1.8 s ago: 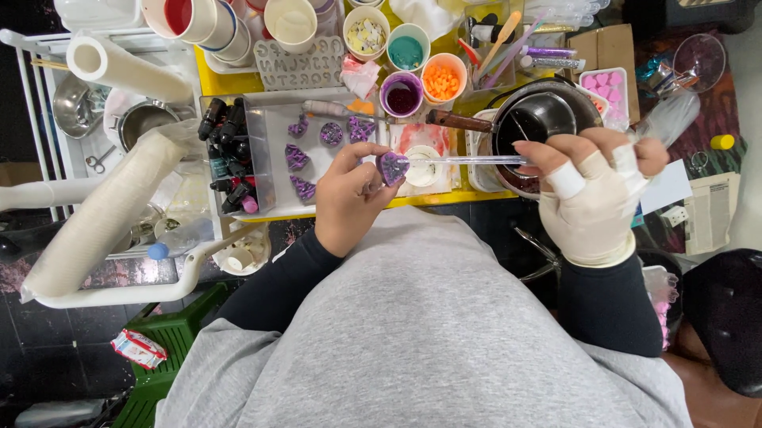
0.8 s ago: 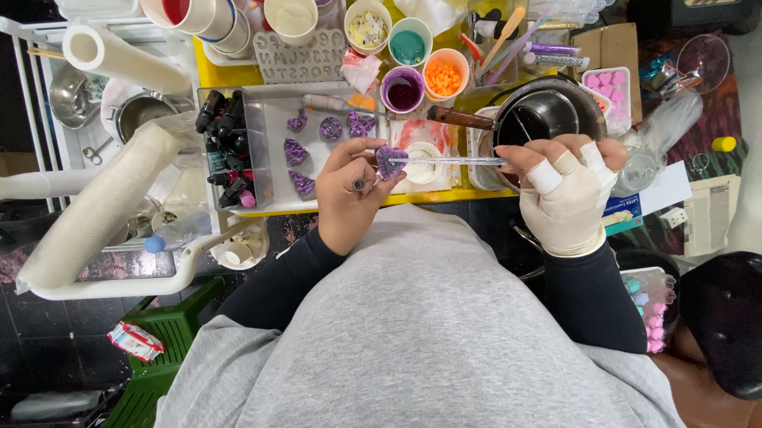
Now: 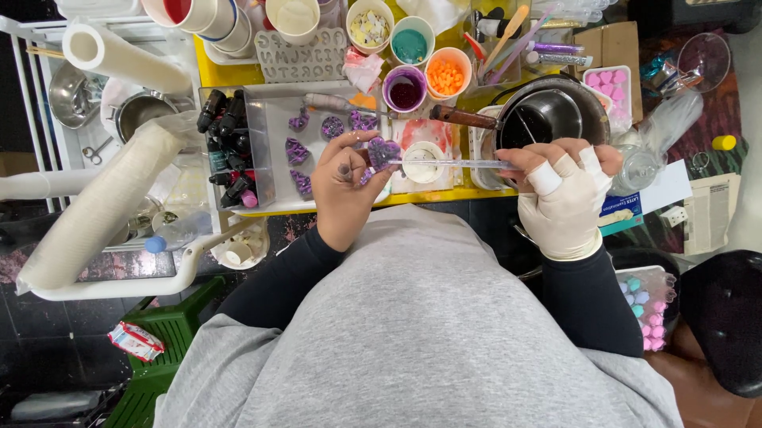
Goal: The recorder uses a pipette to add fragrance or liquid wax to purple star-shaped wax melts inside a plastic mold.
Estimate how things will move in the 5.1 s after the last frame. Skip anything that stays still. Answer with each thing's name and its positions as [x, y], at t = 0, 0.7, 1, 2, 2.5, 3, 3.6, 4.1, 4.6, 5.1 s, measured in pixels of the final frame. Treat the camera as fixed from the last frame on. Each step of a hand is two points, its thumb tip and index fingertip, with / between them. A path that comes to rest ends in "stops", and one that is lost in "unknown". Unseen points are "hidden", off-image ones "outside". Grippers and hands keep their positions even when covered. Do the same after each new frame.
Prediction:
purple glittery heart-shaped wax melt: [383, 155] [375, 153] [376, 154] [373, 154] [369, 151] [368, 151] [371, 153] [372, 153] [374, 155] [377, 158]
right hand: [510, 166]/[508, 160] [514, 170]/[505, 164] [505, 168]/[502, 152] [512, 168]/[500, 159] [505, 178]/[489, 164] [504, 176]/[492, 168] [508, 176]/[496, 168] [499, 176]/[491, 163] [502, 169]/[499, 165] [515, 174]/[501, 171]

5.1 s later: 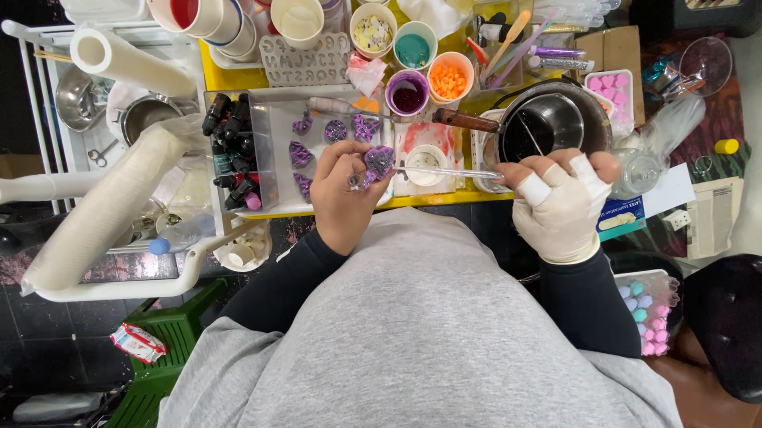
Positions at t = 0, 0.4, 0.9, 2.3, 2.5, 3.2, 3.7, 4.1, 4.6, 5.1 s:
clear plastic pipette: [464, 172] [463, 168] [463, 170] [482, 184] [464, 186] [420, 192] [432, 188] [470, 173] [465, 169] [464, 168]
purple glittery heart-shaped wax melt: [379, 160] [378, 161] [379, 162] [390, 170] [391, 172] [392, 174] [389, 170] [383, 167] [382, 165] [372, 159]
left hand: [389, 170]/[359, 177] [390, 168]/[358, 175] [390, 169]/[360, 174] [392, 183]/[371, 185] [388, 192]/[369, 190] [387, 190]/[382, 182] [384, 189]/[377, 182] [390, 174]/[365, 182] [391, 173]/[361, 185] [382, 170]/[352, 185]
right hand: [515, 176]/[502, 173] [515, 176]/[498, 162] [512, 175]/[502, 167] [521, 179]/[522, 169] [528, 189]/[543, 155] [463, 193]/[443, 174] [481, 196]/[458, 165] [530, 171]/[515, 161] [513, 171]/[507, 169] [517, 175]/[498, 161]

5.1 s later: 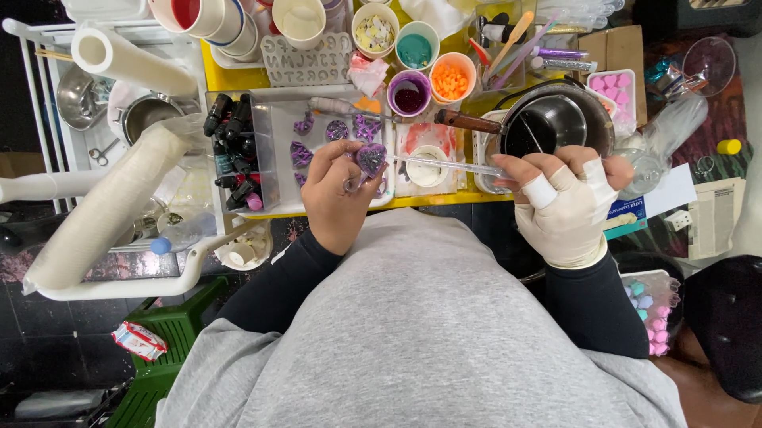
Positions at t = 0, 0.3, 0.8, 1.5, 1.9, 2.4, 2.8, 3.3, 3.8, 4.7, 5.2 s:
clear plastic pipette: [464, 168] [451, 177] [451, 181] [450, 181] [452, 177] [448, 169] [445, 174] [447, 166] [453, 169] [429, 174] [441, 172]
purple glittery heart-shaped wax melt: [371, 158] [367, 157] [363, 157] [364, 162] [361, 166] [354, 169] [350, 169] [316, 168] [326, 154] stops
left hand: [382, 169]/[351, 185] [382, 167]/[351, 176] [380, 167]/[346, 176] [376, 174]/[345, 178] [377, 173]/[345, 181] [372, 177]/[340, 186] [368, 178]/[337, 186] [329, 174]/[311, 177] [338, 161]/[325, 160] [342, 195]/[325, 176] [337, 185]/[306, 187]
right hand: [517, 175]/[498, 161] [511, 187]/[492, 174] [508, 187]/[486, 178] [500, 187]/[484, 178] [497, 182]/[485, 177] [505, 182]/[484, 171] [494, 179]/[479, 174] [483, 176]/[478, 166] [477, 182]/[480, 170] [455, 185]/[458, 174] [465, 183]/[470, 175]

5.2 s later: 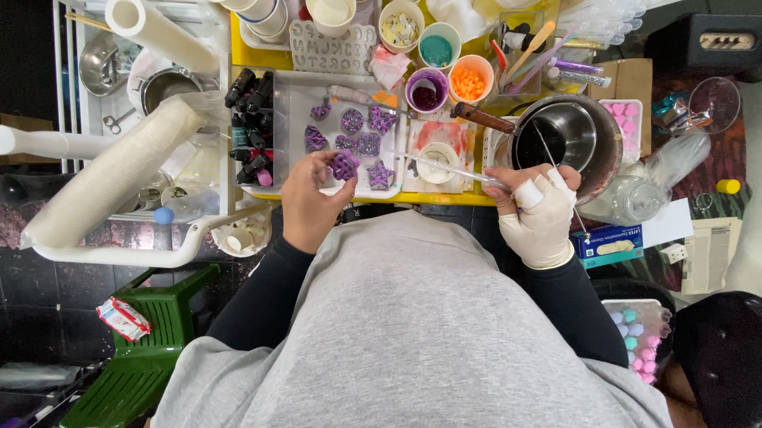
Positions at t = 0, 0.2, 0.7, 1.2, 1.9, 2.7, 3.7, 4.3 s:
clear plastic pipette: [462, 172] [463, 169] [473, 169] [453, 146] [489, 180] [451, 178] [440, 175] [467, 170]
purple bumpy flower-like wax melt: [344, 165] [358, 165] [397, 177] [412, 182] [399, 181] [404, 185] [407, 179] [405, 176]
left hand: [352, 178]/[323, 177] [364, 182]/[338, 175] [394, 195]/[369, 184] [410, 198]/[380, 190] [398, 198]/[382, 184] [401, 205]/[404, 176] [405, 198]/[402, 174] [404, 191]/[394, 174]
right hand: [484, 185]/[490, 177] [491, 184]/[495, 175] [493, 186]/[501, 176] [466, 180]/[453, 187] [533, 184]/[531, 168] [489, 181]/[477, 163] [485, 183]/[465, 156] [521, 165]/[506, 152]

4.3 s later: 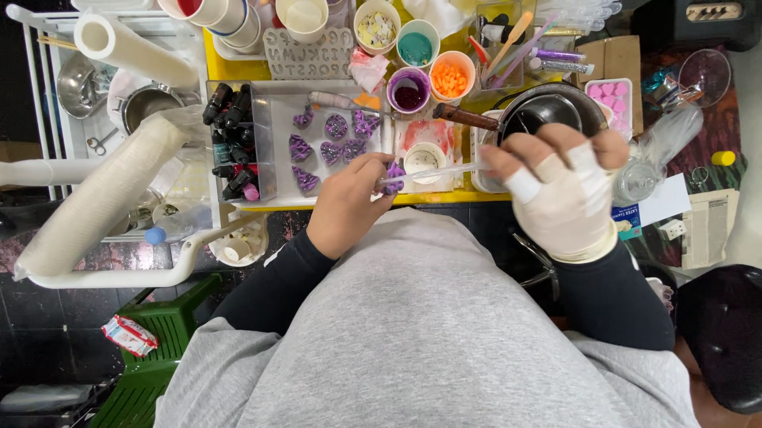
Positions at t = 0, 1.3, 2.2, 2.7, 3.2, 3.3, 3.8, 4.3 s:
purple bumpy flower-like wax melt: [393, 178] [371, 156] [369, 152] [366, 153] [364, 152] [364, 153] [364, 153] [370, 156]
left hand: [393, 194]/[381, 178] [380, 169]/[353, 166] [383, 165]/[349, 171] [378, 164]/[350, 171] [375, 163]/[350, 170] [375, 163]/[350, 170] [376, 164]/[350, 171] [380, 169]/[351, 170]
right hand: [503, 161]/[487, 149] [505, 168]/[485, 151] [488, 162]/[487, 150] [497, 171]/[487, 155] [488, 171]/[482, 156] [484, 173]/[483, 158] [487, 172]/[485, 164] [490, 171]/[485, 167]

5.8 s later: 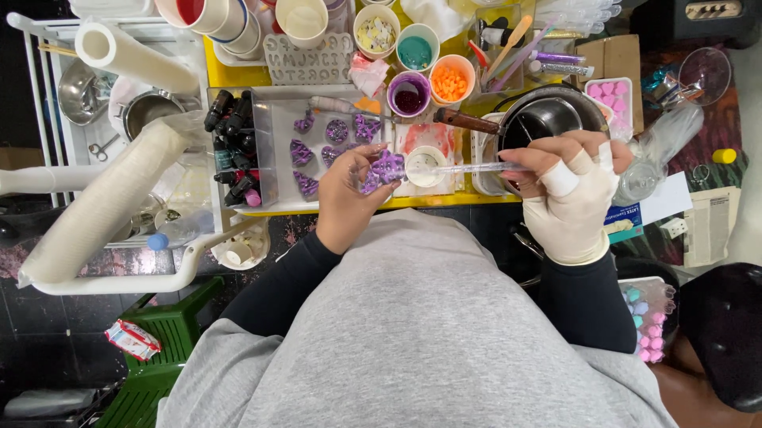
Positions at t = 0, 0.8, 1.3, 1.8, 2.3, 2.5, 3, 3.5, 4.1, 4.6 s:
clear plastic pipette: [476, 168] [439, 181] [413, 182] [418, 180] [495, 159] [505, 150] [477, 166] [475, 163] [469, 167] [458, 171]
purple bumpy flower-like wax melt: [386, 168] [397, 172] [393, 169] [391, 173] [394, 158] [394, 155] [388, 160] [390, 166] [382, 162] [381, 160]
left hand: [396, 183]/[366, 176] [387, 190]/[385, 180] [383, 190]/[387, 174] [382, 191]/[380, 180] [396, 176]/[367, 174] [400, 173]/[364, 174] [395, 177]/[357, 181] [397, 180]/[359, 184] [387, 178]/[361, 183] [384, 180]/[362, 181]
right hand: [500, 170]/[508, 164] [479, 178]/[463, 165] [449, 184]/[433, 166] [460, 181]/[437, 166] [545, 167]/[547, 153] [545, 155]/[554, 155] [515, 165]/[519, 167] [506, 168]/[514, 162] [509, 177]/[504, 164] [516, 178]/[491, 166]

